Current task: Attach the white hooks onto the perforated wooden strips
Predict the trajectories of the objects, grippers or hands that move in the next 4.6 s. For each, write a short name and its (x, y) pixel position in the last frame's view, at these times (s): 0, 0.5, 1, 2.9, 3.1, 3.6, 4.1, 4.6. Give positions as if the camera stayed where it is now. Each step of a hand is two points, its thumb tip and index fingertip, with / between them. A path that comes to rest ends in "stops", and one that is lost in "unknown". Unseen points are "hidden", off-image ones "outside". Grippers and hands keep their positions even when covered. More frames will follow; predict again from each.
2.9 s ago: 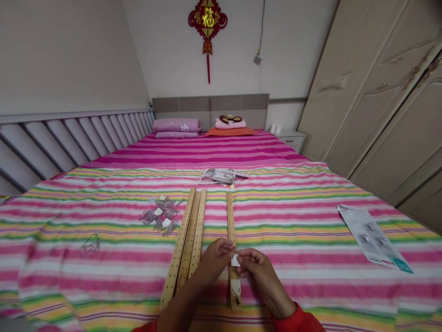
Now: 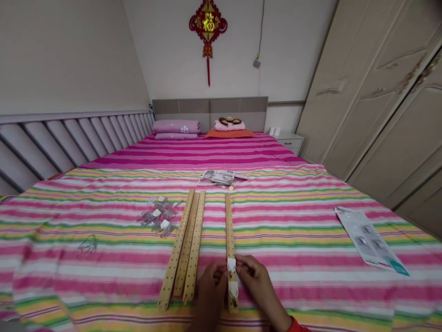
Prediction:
white adhesive hook: (164, 224) (164, 224) (164, 224) (152, 218) (151, 221) (152, 217) (150, 222) (193, 221)
left hand: (228, 270)/(228, 269) (230, 268)/(229, 271) (229, 260)/(226, 267) (153, 217)/(152, 220) (153, 219)/(153, 217) (151, 219)/(154, 213) (155, 220)/(155, 215) (195, 215)/(192, 200)

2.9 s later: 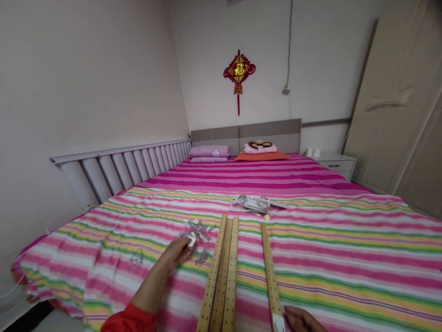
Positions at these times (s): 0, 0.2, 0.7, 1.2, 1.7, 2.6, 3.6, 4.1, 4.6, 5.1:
white adhesive hook: (191, 240) (191, 243) (191, 239) (190, 244) (235, 252) (274, 272) (277, 293) (276, 294) (276, 295) (274, 298)
left hand: (191, 239)/(190, 242) (191, 241)/(191, 239) (189, 241)/(192, 234) (193, 242)/(193, 237) (237, 245)/(231, 227) (276, 267)/(270, 267) (273, 289)/(270, 287) (271, 290)/(268, 288) stops

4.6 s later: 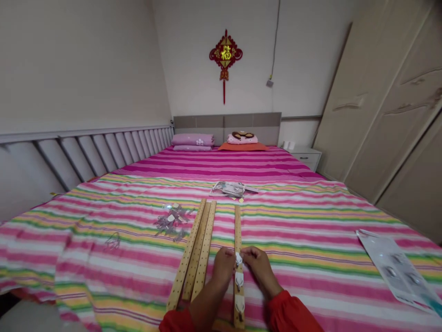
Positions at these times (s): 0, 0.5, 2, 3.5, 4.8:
white adhesive hook: (171, 219) (171, 219) (170, 217) (231, 225) (240, 234)
left hand: (237, 257)/(233, 255) (236, 259)/(234, 255) (168, 219)/(167, 219) (229, 234)/(234, 233) (240, 233)/(237, 233)
right hand: (240, 253)/(241, 253) (239, 255)/(240, 256) (243, 246)/(241, 254) (234, 225)/(236, 226) (242, 230)/(242, 231)

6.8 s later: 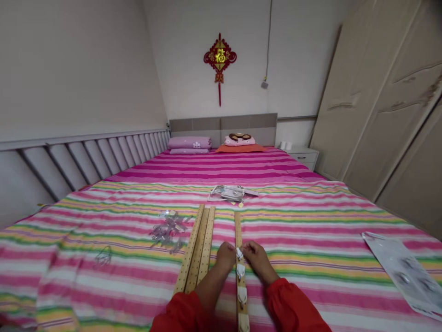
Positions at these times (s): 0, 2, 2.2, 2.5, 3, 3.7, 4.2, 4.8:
white adhesive hook: hidden (216, 227) (227, 233) (236, 236) (241, 235) (238, 236) stops
left hand: (239, 251)/(237, 253) (211, 228)/(212, 224) unknown
right hand: (239, 246)/(242, 250) (233, 237)/(232, 232) (234, 236)/(231, 229) (241, 237)/(239, 233) (243, 229)/(243, 231) (241, 232)/(242, 231) (239, 231)/(240, 233) (239, 235)/(240, 231)

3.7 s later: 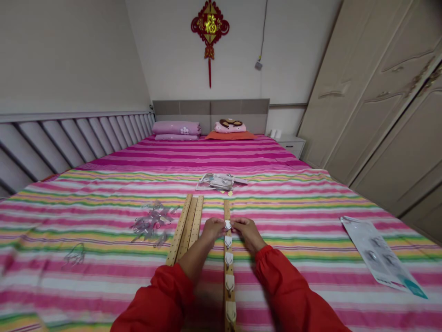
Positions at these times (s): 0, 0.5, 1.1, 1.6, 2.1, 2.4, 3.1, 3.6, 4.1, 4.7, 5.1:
white adhesive hook: hidden hidden hidden hidden (158, 209) (156, 208) (153, 207) (162, 217) (151, 219) (172, 221) (188, 223)
clear plastic backing film: hidden hidden hidden hidden hidden hidden hidden (172, 219) (165, 235) (168, 242) (166, 242)
left hand: (230, 223)/(225, 224) (227, 227)/(224, 227) (228, 228)/(226, 227) (167, 221)/(168, 223) (161, 218)/(163, 220) (158, 207)/(156, 212) (153, 208)/(150, 212) (160, 219)/(158, 221) (151, 220)/(148, 223) unknown
right hand: (230, 222)/(231, 221) (229, 221)/(229, 222) (228, 225)/(229, 221) (231, 222)/(231, 226) (232, 222)/(231, 226) (232, 222)/(231, 225) (231, 220)/(231, 225) (171, 221)/(170, 222) (168, 232)/(165, 238) (171, 237)/(168, 241) (197, 223)/(183, 215)

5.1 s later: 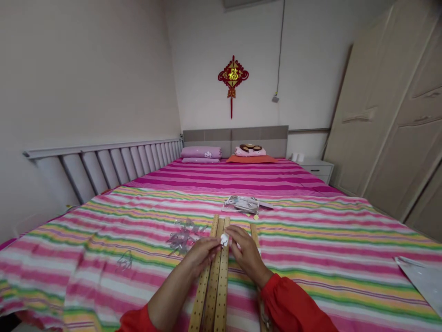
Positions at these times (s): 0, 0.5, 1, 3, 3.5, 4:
white adhesive hook: (224, 240) (245, 247) (258, 245) (255, 240) stops
left hand: (222, 240)/(220, 243) (244, 253)/(245, 250) (255, 247)/(259, 235) (254, 239)/(254, 240) (254, 241)/(252, 239) (254, 237)/(253, 239)
right hand: (232, 241)/(221, 232) (248, 247)/(243, 249) (263, 244)/(263, 250) (257, 235)/(262, 241) (258, 237)/(262, 243) (258, 235)/(262, 245)

